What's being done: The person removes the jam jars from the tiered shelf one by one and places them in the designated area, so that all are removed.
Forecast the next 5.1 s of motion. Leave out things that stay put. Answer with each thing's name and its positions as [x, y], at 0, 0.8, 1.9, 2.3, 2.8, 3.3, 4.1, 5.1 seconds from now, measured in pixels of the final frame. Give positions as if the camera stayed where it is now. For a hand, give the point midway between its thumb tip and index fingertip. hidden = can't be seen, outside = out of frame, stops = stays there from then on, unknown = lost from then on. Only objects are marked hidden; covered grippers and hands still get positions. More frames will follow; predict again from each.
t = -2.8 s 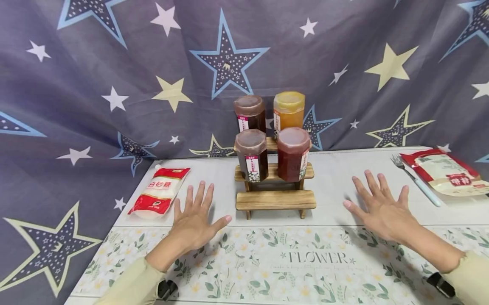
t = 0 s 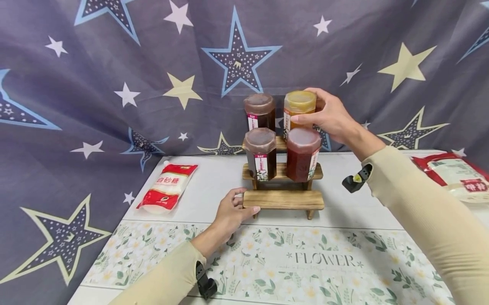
yellow jam jar: [299, 113] [344, 108] [369, 152] [362, 162] [353, 169] [354, 171] [353, 176] [353, 176]
right hand: [291, 105] [333, 96] [360, 141] [353, 151] [344, 159] [345, 163] [358, 152] [333, 97]

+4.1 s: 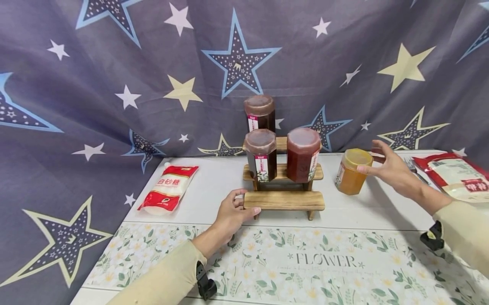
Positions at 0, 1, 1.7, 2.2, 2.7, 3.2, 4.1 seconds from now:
right hand: [358, 153] [333, 98] [288, 95] [266, 94] [256, 98] [252, 109] [253, 107]

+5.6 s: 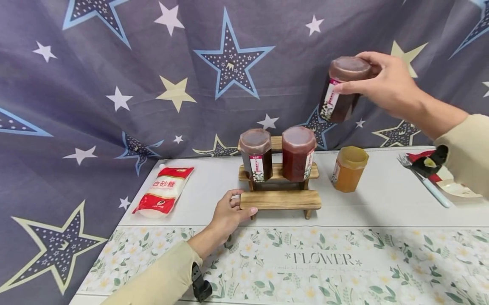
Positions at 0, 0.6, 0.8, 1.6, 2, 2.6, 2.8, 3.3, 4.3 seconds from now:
dark brown jam jar: [343, 90] [392, 109] [402, 117] [395, 155] [389, 164] [384, 168] [384, 168] [385, 168] [380, 168]
right hand: [337, 79] [388, 96] [397, 105] [388, 143] [382, 152] [380, 157] [380, 157] [381, 155] [357, 124]

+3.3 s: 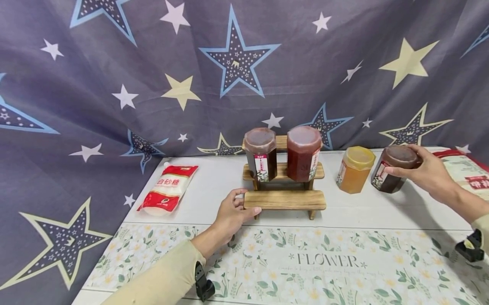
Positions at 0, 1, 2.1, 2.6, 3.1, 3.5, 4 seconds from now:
red jam jar: [303, 154] [303, 154] [303, 154] [303, 154] [306, 155] [333, 150] [367, 160]
right hand: [388, 155] [364, 124] [296, 141] [293, 141] [297, 141] [326, 137] [362, 147]

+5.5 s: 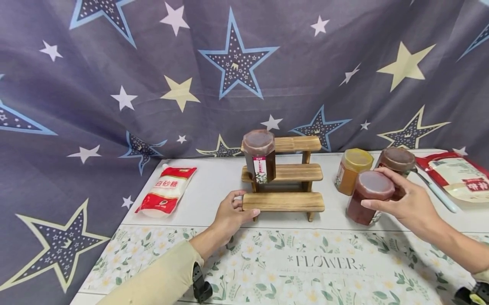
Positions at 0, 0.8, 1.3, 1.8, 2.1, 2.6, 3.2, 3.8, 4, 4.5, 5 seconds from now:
red jam jar: [369, 198] [369, 203] [363, 207] stops
dark brown jam jar: [260, 156] [260, 156] [260, 156] [260, 156] [260, 156] [260, 156] [260, 156] [259, 156] [259, 156] [261, 158] [283, 163]
right hand: [363, 184] [360, 191] [362, 193] [349, 188] [330, 174] [290, 150] [262, 137] [248, 143] [247, 145] [248, 146] [268, 153]

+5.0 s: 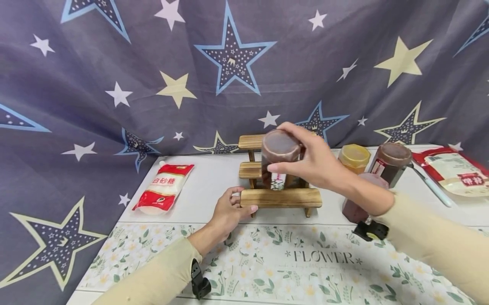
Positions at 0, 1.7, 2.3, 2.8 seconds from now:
dark brown jam jar: [280, 159] [437, 175] [413, 193] hidden
right hand: [266, 150] [429, 161] [407, 177] unknown

